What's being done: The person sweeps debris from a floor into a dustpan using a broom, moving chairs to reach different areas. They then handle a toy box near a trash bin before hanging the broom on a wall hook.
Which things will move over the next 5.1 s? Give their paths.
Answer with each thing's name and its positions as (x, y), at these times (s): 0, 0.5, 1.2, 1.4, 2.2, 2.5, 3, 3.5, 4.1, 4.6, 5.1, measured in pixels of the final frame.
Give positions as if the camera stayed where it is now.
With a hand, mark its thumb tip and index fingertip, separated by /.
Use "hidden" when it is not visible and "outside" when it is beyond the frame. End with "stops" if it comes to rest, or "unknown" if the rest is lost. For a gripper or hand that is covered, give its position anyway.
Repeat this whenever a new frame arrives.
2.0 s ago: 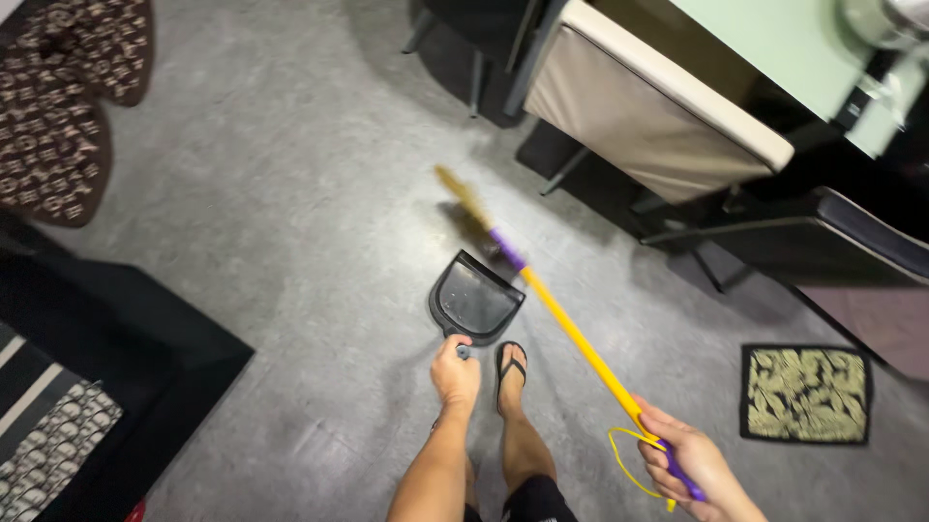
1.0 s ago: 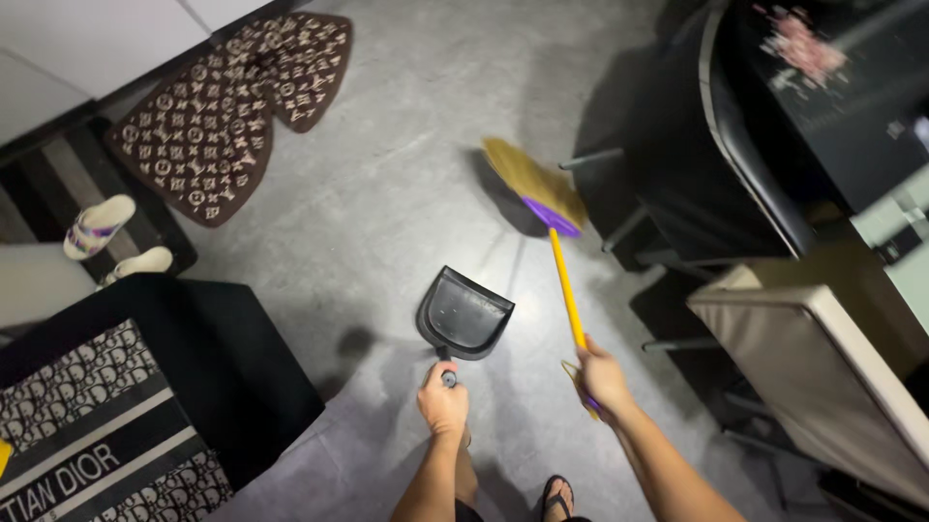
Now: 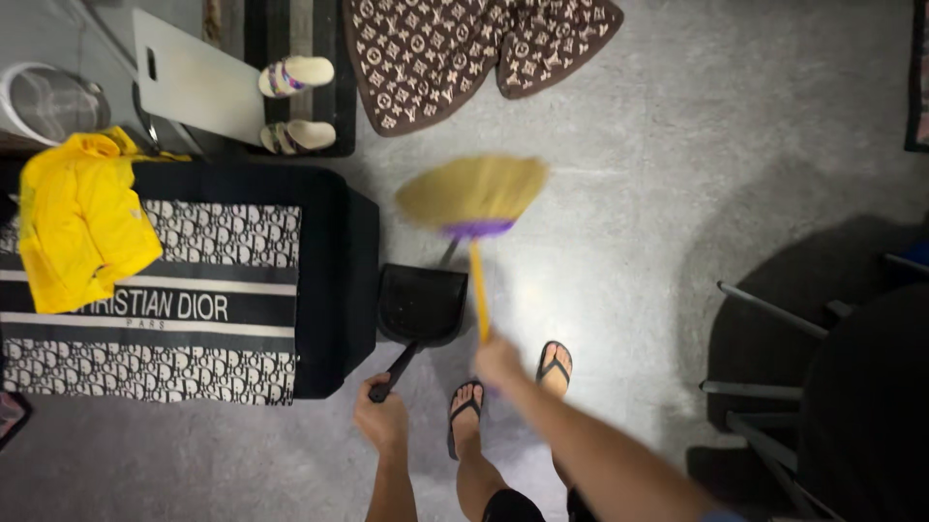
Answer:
broom with yellow and purple handle: (478, 276) (566, 262) (714, 201) (760, 181) outside outside outside outside outside outside outside
black long-handled dustpan: (421, 307) (470, 246) (667, 119) (708, 108) (911, 107) (925, 67) outside outside outside outside outside
left hand: (385, 393)/(385, 378) (416, 325)/(421, 310) (614, 159)/(628, 148) (672, 138)/(686, 127) (856, 90)/(878, 87) (873, 37)/(890, 33) outside outside outside outside outside
right hand: (488, 340)/(487, 338) (668, 344)/(645, 335) (713, 255)/(689, 265) (800, 272)/(775, 269) outside/(900, 225) outside (907, 3)/(893, 24) outside outside outside outside

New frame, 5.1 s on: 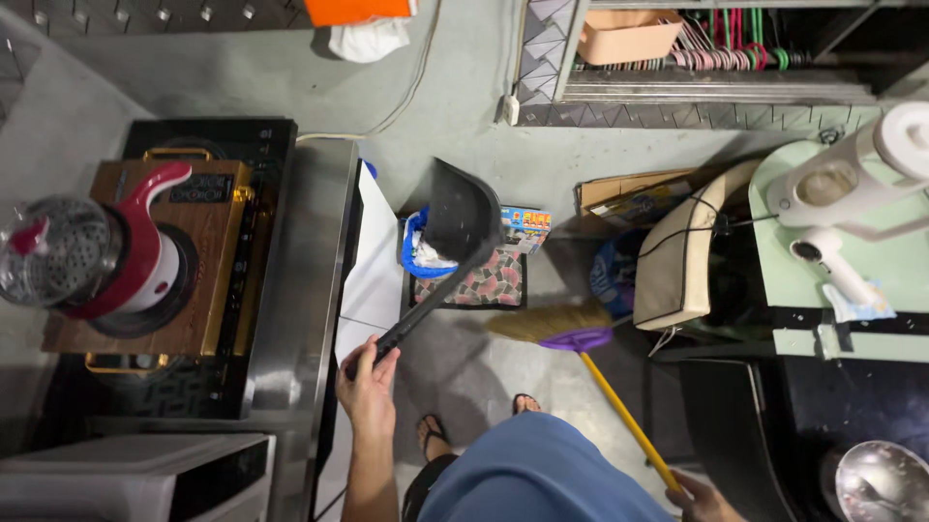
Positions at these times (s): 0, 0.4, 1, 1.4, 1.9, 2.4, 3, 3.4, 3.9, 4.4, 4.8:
broom with yellow and purple handle: (613, 399) (624, 412) (619, 381) (602, 343) (584, 307) (583, 240) (574, 143) (537, 167) (528, 98) (509, 30) (511, 10)
black long-handled dustpan: (460, 222) (497, 323) (517, 302) (520, 245) (515, 219) (503, 219) stops
left hand: (364, 350)/(366, 346) (441, 323)/(447, 309) (486, 279)/(498, 272) (505, 243)/(512, 241) (510, 236)/(522, 230) (577, 213)/(595, 163) (558, 61)/(564, 42) (558, 19)/(551, 14) outside outside outside
right hand: (658, 479)/(664, 458) (655, 480)/(660, 466) (661, 414)/(650, 407) (635, 346)/(637, 348) (611, 285)/(618, 278) (630, 205)/(640, 179) (591, 97)/(602, 64) outside outside outside outside

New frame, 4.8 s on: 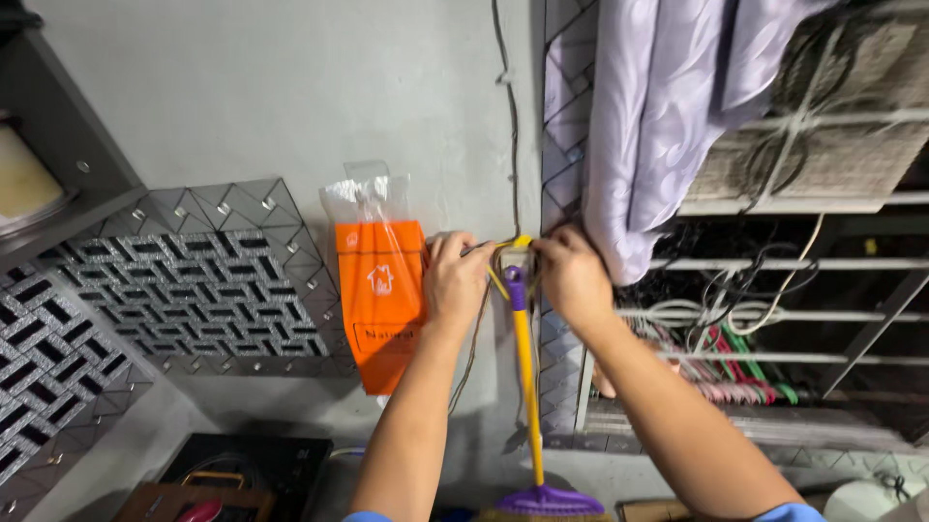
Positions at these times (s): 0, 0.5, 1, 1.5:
left hand: (483, 254)/(491, 241) (503, 306)/(490, 274) (549, 443)/(507, 397) outside/(496, 512)
right hand: (544, 253)/(536, 242) (557, 293)/(554, 262) (586, 464)/(585, 421) outside/(603, 491)

